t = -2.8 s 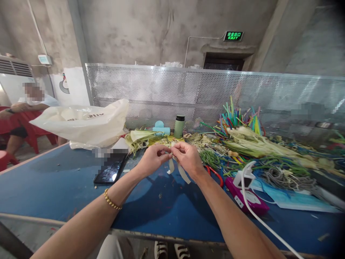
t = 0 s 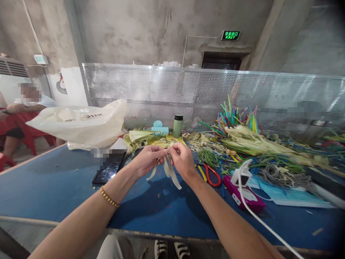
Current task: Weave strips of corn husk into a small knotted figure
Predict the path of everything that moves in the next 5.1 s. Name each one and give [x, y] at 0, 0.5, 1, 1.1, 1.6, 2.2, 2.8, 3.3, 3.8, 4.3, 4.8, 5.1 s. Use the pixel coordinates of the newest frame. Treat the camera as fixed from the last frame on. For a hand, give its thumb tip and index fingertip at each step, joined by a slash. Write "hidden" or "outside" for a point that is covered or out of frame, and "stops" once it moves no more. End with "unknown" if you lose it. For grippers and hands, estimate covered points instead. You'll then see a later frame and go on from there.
knotted pale corn husk strips: [167, 158] [166, 160] [167, 154] [165, 154] [164, 154] [164, 151] [163, 154] [164, 152] [164, 153] [166, 153] [166, 153] [165, 156]
left hand: [170, 151]/[167, 155] [170, 156]/[167, 157] [168, 154]/[167, 150] [167, 153]/[167, 148] [166, 154]/[169, 147] [165, 149]/[165, 140] [166, 151]/[165, 142] [168, 149]/[165, 141] [166, 149]/[164, 146] [168, 149]/[170, 152] [168, 151]/[167, 153] [169, 151]/[168, 155]
right hand: [169, 146]/[171, 152] [169, 148]/[171, 154] [170, 145]/[169, 157] [165, 149]/[167, 157] [166, 152]/[168, 155] [167, 150]/[164, 144] [167, 152]/[165, 153] [169, 150]/[167, 150] [168, 148]/[167, 146] stops

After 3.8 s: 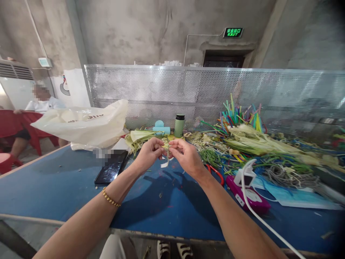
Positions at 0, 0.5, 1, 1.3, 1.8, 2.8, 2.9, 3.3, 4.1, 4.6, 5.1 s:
left hand: [167, 149]/[165, 146] [169, 149]/[171, 152] [169, 151]/[168, 153] [170, 151]/[169, 155] [170, 150]/[172, 157] [172, 154]/[170, 157] [171, 153]/[170, 157] [169, 148]/[167, 151] [170, 151]/[165, 151] [167, 148]/[165, 148] [167, 149]/[164, 150]
right hand: [169, 148]/[168, 145] [169, 148]/[170, 148] [170, 147]/[171, 147] [170, 147]/[169, 146] [170, 148]/[172, 153] [170, 147]/[171, 149] [173, 145]/[176, 144] [168, 147]/[169, 147] [170, 149]/[171, 150] [170, 147]/[167, 149] [170, 148]/[165, 151]

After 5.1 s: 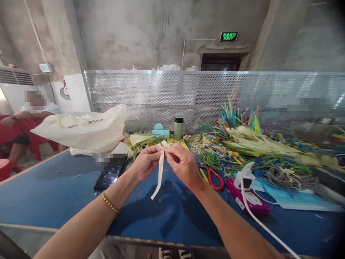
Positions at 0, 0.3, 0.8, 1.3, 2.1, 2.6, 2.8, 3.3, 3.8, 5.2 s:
knotted pale corn husk strips: [162, 153] [162, 152] [169, 161] [170, 160] [169, 158] [168, 161] [166, 162] [167, 163] [170, 166] [172, 163]
left hand: [166, 153]/[163, 154] [165, 154]/[162, 154] [170, 162]/[171, 165] [171, 160]/[173, 160] [168, 157]/[168, 159] [169, 155]/[167, 160] [170, 158]/[166, 162] [171, 161]/[167, 165] [174, 168]/[168, 174] [172, 166]/[174, 169]
right hand: [169, 152]/[164, 155] [168, 153]/[164, 156] [170, 151]/[167, 160] [169, 153]/[169, 154] [171, 146]/[170, 153] [169, 154]/[170, 158] [168, 154]/[170, 159] [168, 154]/[172, 163] [168, 151]/[166, 155] [178, 143]/[183, 133]

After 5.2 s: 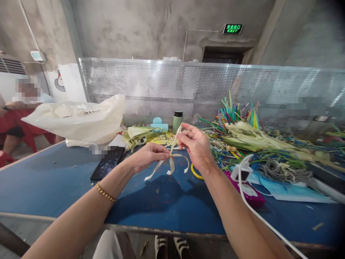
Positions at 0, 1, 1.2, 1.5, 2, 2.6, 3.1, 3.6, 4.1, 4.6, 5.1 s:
knotted pale corn husk strips: [171, 155] [159, 148] [162, 149] [167, 151] [168, 149] [170, 149] [162, 144] [159, 144] [168, 156] [169, 155] [166, 154]
left hand: [171, 157]/[172, 160] [161, 147]/[157, 150] [165, 152]/[162, 154] [170, 151]/[168, 154] [169, 152]/[170, 154] [169, 153]/[172, 151] [165, 143]/[162, 147] [161, 140]/[159, 143] [171, 162]/[169, 164] [171, 158]/[168, 162] [168, 155]/[164, 158]
right hand: [178, 134]/[182, 125] [154, 138]/[166, 149] [158, 142]/[160, 144] [165, 135]/[170, 139] [167, 134]/[171, 137] [172, 130]/[176, 135] [162, 138]/[165, 143] [161, 142]/[162, 146] [160, 146]/[159, 148] [165, 142]/[168, 139] [160, 142]/[159, 143]

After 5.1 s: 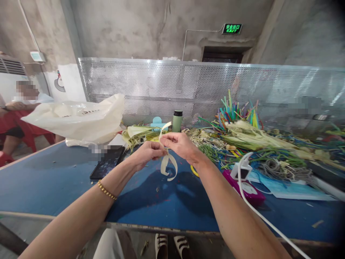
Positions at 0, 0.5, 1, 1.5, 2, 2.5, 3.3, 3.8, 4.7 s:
knotted pale corn husk strips: [166, 153] [166, 152] [168, 158] [168, 158] [166, 156] [164, 148] [161, 146] [161, 148] [158, 146]
left hand: [168, 153]/[163, 156] [167, 154]/[164, 156] [168, 156]/[165, 159] [169, 158]/[169, 160] [167, 155]/[163, 158] [163, 149]/[162, 151] [160, 143]/[157, 147] [161, 143]/[158, 146] [160, 138]/[161, 138]
right hand: [160, 140]/[159, 141] [162, 140]/[161, 145] [160, 144]/[167, 153] [163, 143]/[157, 143] [161, 143]/[162, 142] [160, 141]/[160, 142] [160, 139]/[156, 140] stops

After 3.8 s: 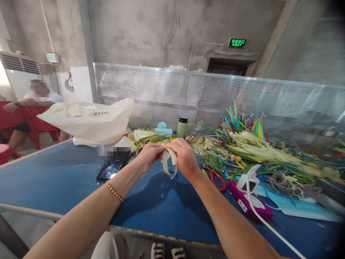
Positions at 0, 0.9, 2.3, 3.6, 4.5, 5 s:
knotted pale corn husk strips: [168, 154] [165, 152] [166, 144] [170, 149] [170, 151] [168, 149]
left hand: [168, 150]/[165, 152] [167, 144]/[168, 144] [165, 143]/[166, 141] [166, 149]/[167, 151] [170, 147]/[169, 148] [168, 146]/[162, 151]
right hand: [166, 149]/[163, 147] [169, 147]/[164, 145] [173, 145]/[171, 147] [170, 145]/[171, 147] [170, 144]/[171, 150] [166, 150]/[168, 151]

